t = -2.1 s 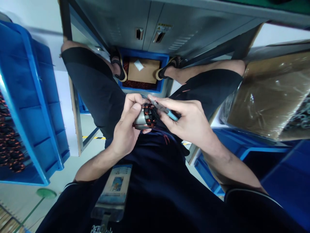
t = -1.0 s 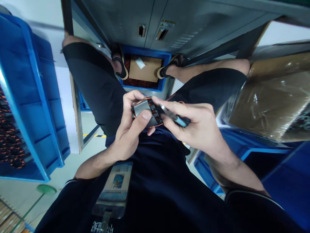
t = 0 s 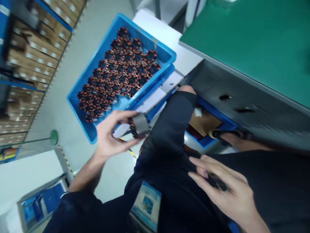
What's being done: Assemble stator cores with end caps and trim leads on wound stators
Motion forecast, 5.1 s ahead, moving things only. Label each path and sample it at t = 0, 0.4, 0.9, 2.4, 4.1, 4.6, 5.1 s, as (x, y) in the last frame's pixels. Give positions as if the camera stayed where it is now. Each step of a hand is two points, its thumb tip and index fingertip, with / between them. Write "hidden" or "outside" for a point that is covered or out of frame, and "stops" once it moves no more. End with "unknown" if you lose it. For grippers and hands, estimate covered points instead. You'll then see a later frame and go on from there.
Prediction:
copper-wound stator: (139, 125) (118, 107) (116, 106) hidden hidden hidden hidden
light-blue-handled wire cutters: (216, 181) (209, 160) (168, 123) hidden hidden outside outside
left hand: (144, 137)/(138, 114) (118, 111)/(123, 103) (122, 107)/(125, 103) unknown
right hand: (192, 167)/(186, 160) (185, 154)/(185, 152) (160, 127)/(156, 97) unknown

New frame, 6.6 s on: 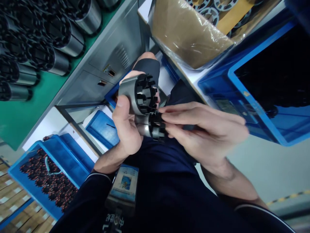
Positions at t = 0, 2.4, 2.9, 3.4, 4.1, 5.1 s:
steel stator core: (132, 95) hidden hidden (148, 114) (170, 114) (152, 111)
steel stator core: (143, 125) hidden hidden (150, 133) (173, 137) (156, 138)
black plastic end cap: (146, 95) hidden hidden hidden (158, 110) (141, 109)
black plastic end cap: hidden hidden hidden (272, 88) (248, 100) (172, 111)
black plastic end cap: hidden hidden hidden hidden (251, 127) (199, 144)
right hand: (162, 119)/(159, 121) (255, 86)/(256, 77) (234, 92)/(246, 80) (268, 91)/(271, 75) (222, 113)/(285, 79) (170, 128)/(177, 92)

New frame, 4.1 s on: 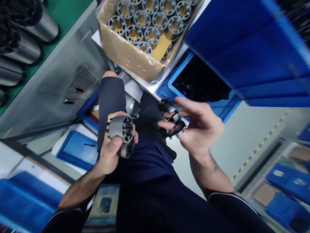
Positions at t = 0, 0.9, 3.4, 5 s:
steel stator core: (121, 128) (108, 128) (61, 131) (7, 161)
steel stator core: (126, 148) (115, 152) (88, 143) hidden
black plastic end cap: (109, 127) (97, 128) hidden hidden
black plastic end cap: (169, 109) (114, 127) (64, 129) (32, 149)
black plastic end cap: (174, 127) (134, 152) (102, 141) (37, 175)
left hand: (119, 135)/(128, 121) (94, 136)/(113, 121) (22, 162)/(93, 101) outside/(40, 123)
right hand: (160, 119)/(177, 95) (121, 141)/(108, 115) (109, 151)/(105, 146) (95, 160)/(78, 137)

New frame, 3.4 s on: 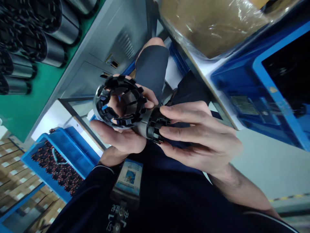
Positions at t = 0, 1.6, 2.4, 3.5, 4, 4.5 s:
light-blue-handled wire cutters: (57, 159) (57, 159) (57, 159) hidden hidden outside
steel stator core: (118, 102) (72, 121) hidden hidden hidden hidden
black plastic end cap: (121, 100) (91, 115) hidden hidden hidden hidden
black plastic end cap: (157, 125) (97, 144) hidden hidden hidden hidden
left hand: (85, 128)/(152, 69) (50, 140)/(94, 88) (53, 76)/outside unknown
right hand: (156, 137)/(159, 132) (138, 141)/(129, 113) (138, 142)/(127, 138) (163, 130)/(156, 118) (103, 4)/outside outside

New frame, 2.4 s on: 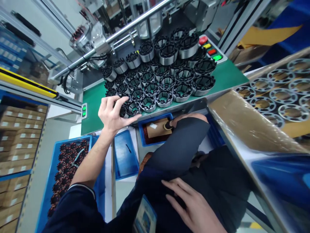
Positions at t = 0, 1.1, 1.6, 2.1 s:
light-blue-handled wire cutters: (77, 159) hidden hidden (53, 130)
right hand: (168, 190)/(159, 179) (205, 194)/(195, 176) (192, 103)/(223, 78) (206, 111)/(208, 97)

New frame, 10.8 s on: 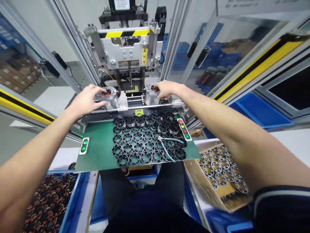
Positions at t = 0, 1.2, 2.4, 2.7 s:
copper-wound stator: (106, 93) (90, 154) (97, 149) (97, 149)
copper-wound stator: (155, 89) (156, 81) (96, 139) (96, 139)
stator core with black end caps: (123, 160) (123, 160) (123, 160) (119, 166)
stator core with black end caps: (146, 158) (146, 158) (146, 158) (135, 160)
left hand: (110, 102)/(106, 94) (99, 159)/(92, 161) (122, 168)/(121, 159) (121, 172)/(120, 170)
right hand: (153, 97)/(154, 93) (148, 81)/(152, 80) (136, 167)/(134, 161) (133, 169)/(133, 168)

